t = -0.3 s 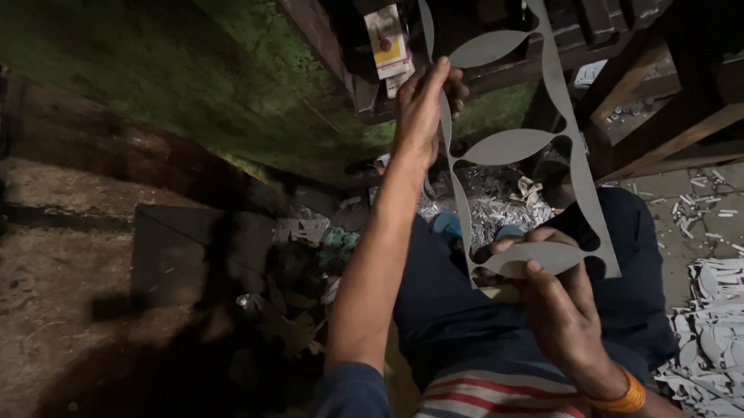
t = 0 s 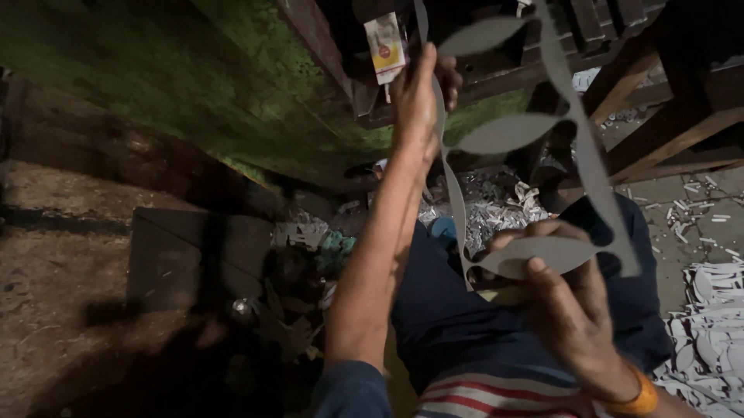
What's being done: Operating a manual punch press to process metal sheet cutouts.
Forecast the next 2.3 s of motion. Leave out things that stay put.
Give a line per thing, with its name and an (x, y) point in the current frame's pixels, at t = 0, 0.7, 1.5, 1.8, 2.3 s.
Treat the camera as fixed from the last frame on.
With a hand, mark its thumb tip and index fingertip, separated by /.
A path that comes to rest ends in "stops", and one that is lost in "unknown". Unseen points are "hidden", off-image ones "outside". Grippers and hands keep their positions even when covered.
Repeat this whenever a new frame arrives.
punched grey metal sheet strip: (509, 134) (529, 227) (528, 216) stops
left hand: (430, 51)/(451, 67) (442, 117)/(467, 135) (443, 111)/(468, 126) stops
right hand: (538, 261)/(531, 235) (562, 368)/(564, 341) (556, 368)/(555, 338) stops

